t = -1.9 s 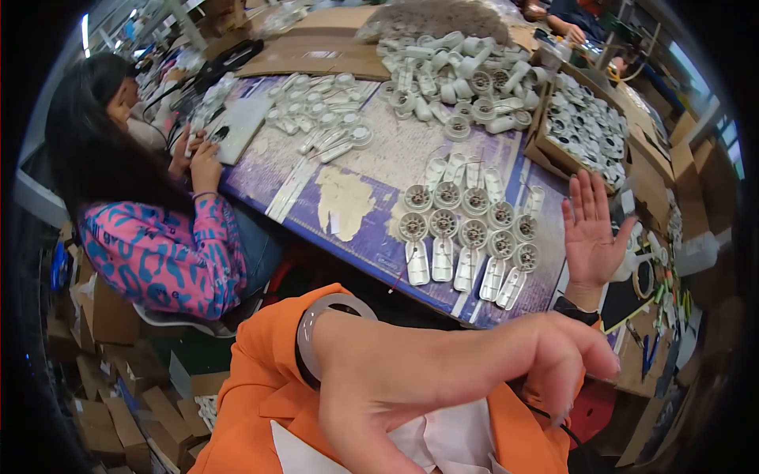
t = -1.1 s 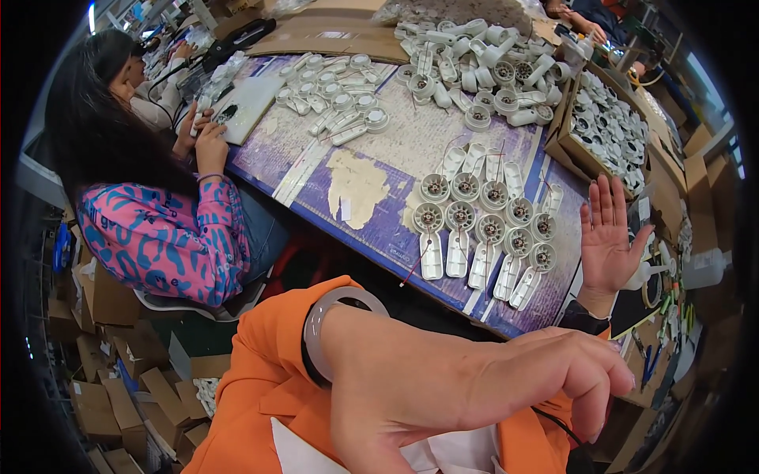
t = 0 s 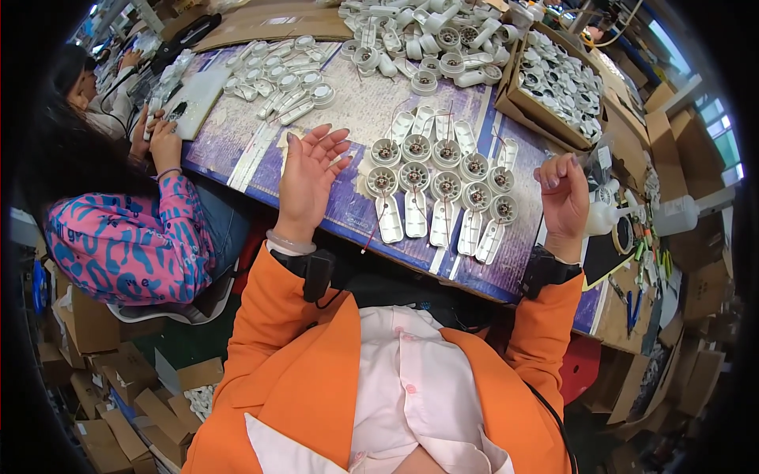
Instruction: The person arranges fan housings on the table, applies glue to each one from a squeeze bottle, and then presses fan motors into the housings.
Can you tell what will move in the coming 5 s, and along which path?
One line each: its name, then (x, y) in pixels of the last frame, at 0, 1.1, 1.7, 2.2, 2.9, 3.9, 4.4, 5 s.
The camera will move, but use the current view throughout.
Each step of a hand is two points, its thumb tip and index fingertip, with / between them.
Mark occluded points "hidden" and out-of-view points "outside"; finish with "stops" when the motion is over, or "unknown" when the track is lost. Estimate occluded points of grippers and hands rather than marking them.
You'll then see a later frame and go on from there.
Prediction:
translucent white glue squeeze bottle: (601, 214) (602, 228) (527, 269) (485, 223) (304, 120) (349, 125) (243, 109) (214, 143)
left hand: (292, 136)/(331, 130) (324, 157)/(342, 148) (496, 299)/(544, 261) (478, 235)/(501, 154) (361, 145)/(315, 88) (420, 159)/(330, 84) (307, 111)/(268, 71) (219, 155)/(233, 101)
right hand: (573, 159)/(563, 173) (583, 225)/(602, 218) (559, 234)/(516, 228) (554, 249)/(481, 224) (609, 262)/(638, 204) (545, 266)/(609, 199) (652, 268)/(694, 261) (651, 305)/(702, 262)

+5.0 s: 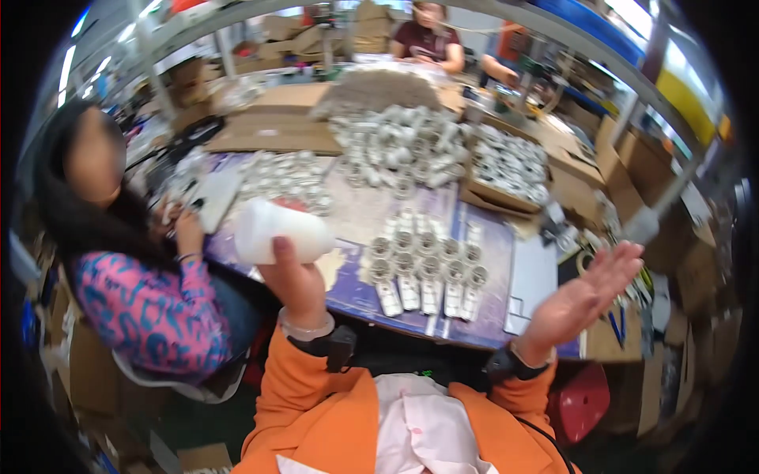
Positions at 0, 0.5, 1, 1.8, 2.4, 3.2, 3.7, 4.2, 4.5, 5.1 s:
translucent white glue squeeze bottle: (282, 233) (339, 245) (303, 216) (427, 265) (425, 271) (420, 259) (423, 265) (432, 277) (319, 234) (313, 234)
left hand: (290, 242)/(287, 205) (344, 257)/(326, 198) (319, 219)/(308, 189) (444, 279)/(417, 223) (456, 296)/(413, 223) (433, 279)/(400, 214) (434, 287)/(387, 222) (446, 298)/(396, 222) (356, 254)/(294, 197) (349, 240)/(286, 201)
right hand: (589, 294)/(632, 252) (586, 305)/(620, 257) (564, 285)/(598, 234) (466, 298)/(513, 235) (469, 291)/(488, 230) (423, 295)/(456, 243) (458, 297)/(494, 237) (478, 324)/(507, 244) (600, 296)/(602, 240) (549, 286)/(568, 239)

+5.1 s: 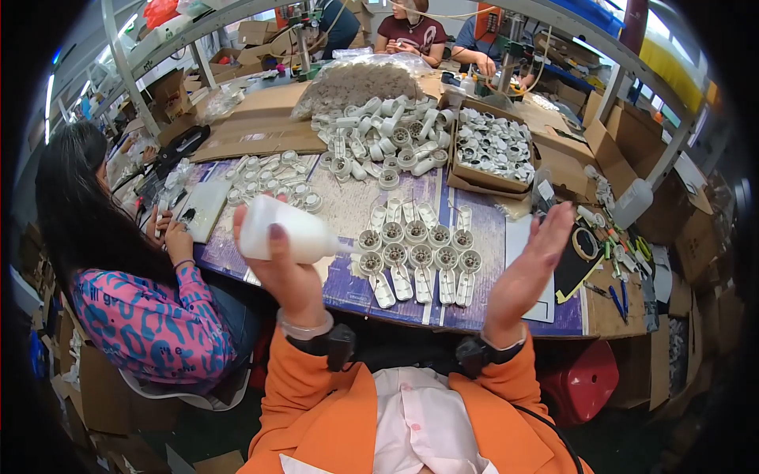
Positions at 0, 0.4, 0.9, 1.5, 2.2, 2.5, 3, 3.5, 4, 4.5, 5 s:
translucent white glue squeeze bottle: (285, 233) (353, 230) (398, 237) (316, 214) (418, 233) (322, 199) (354, 193) (429, 215) (440, 206) (495, 203) (517, 193)
left hand: (318, 235)/(256, 205) (368, 225)/(338, 185) (352, 204)/(375, 195) (354, 228)/(328, 190) (440, 249)/(397, 203) (383, 217)/(337, 182) (403, 212)/(361, 178) (443, 232)/(410, 185) (459, 209)/(422, 162) (495, 217)/(454, 162) (315, 227)/(321, 219)
right hand: (531, 260)/(548, 209) (481, 241)/(463, 209) (420, 245)/(398, 237) (528, 229)/(527, 196) (447, 283)/(465, 212) (551, 237)/(559, 198) (515, 245)/(519, 196) (438, 253)/(452, 200) (487, 198)/(447, 191) (545, 181)/(486, 162) (560, 179)/(514, 162)

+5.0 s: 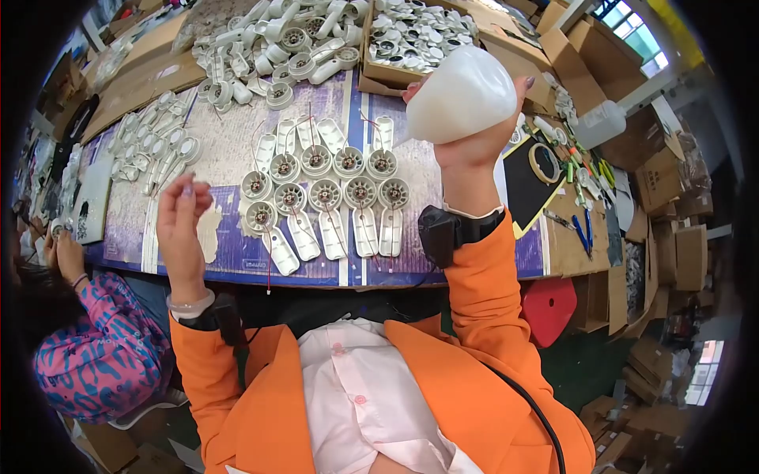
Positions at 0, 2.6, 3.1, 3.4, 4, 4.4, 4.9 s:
translucent white glue squeeze bottle: (460, 100) (435, 117) (432, 117) (433, 116) (440, 109) (429, 118) (472, 112)
left hand: (184, 192)/(191, 176) (209, 218)/(211, 207) (208, 220)/(209, 208) unknown
right hand: (528, 87)/(456, 56) (491, 89)/(427, 76) (490, 89)/(428, 76) (490, 90)/(428, 74) (498, 91)/(436, 71) (489, 105)/(437, 86) (503, 95)/(466, 80)

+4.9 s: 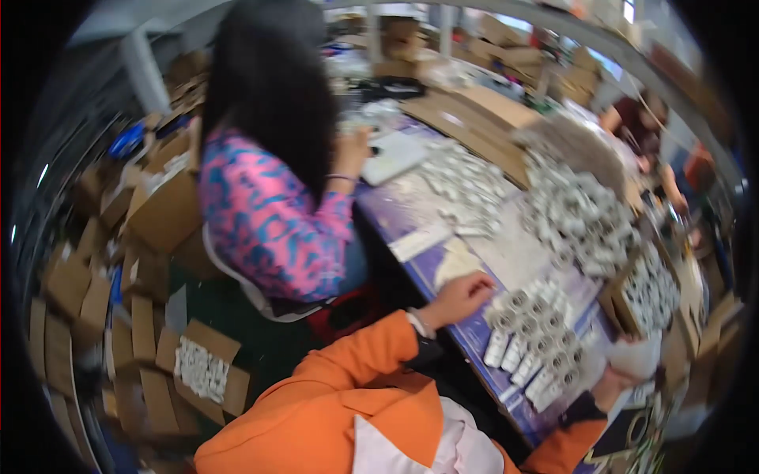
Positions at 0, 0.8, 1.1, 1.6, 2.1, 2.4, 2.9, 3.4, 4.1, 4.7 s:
translucent white glue squeeze bottle: (632, 357) (631, 338) (630, 341) (630, 341) (627, 340) (629, 341) (628, 345) (624, 333) (624, 334) (610, 319)
left hand: (484, 292)/(486, 284) (486, 288)/(488, 283) (482, 290)/(485, 283) (483, 289)/(486, 282) (482, 290)/(486, 283) (481, 292)/(486, 286) (476, 286)/(480, 280) (462, 283)/(464, 277) (467, 289)/(473, 283) (446, 278)/(450, 273)
right hand: (654, 356)/(645, 333) (648, 340)/(638, 319) (647, 342)/(640, 321) (642, 339)/(637, 322) (641, 339)/(637, 321) (641, 337)/(636, 322) (640, 340)/(635, 326) (641, 343)/(629, 316) (659, 341)/(637, 307) (644, 328)/(626, 295)

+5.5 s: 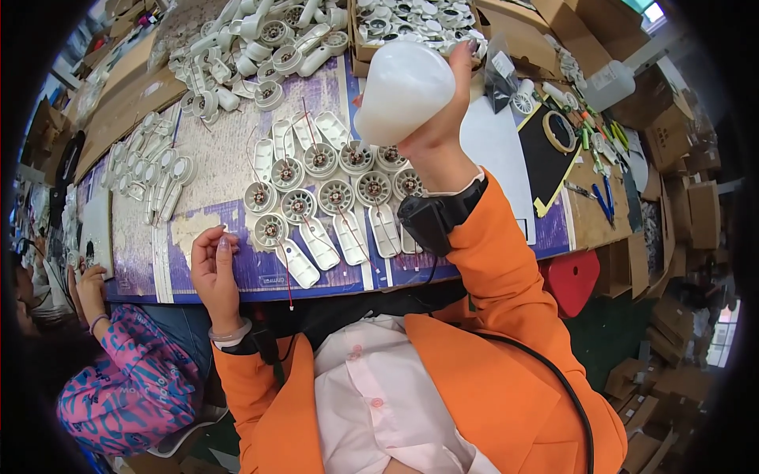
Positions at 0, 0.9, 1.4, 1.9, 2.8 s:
translucent white glue squeeze bottle: (403, 94) (400, 94) (398, 94) (395, 94) (431, 86)

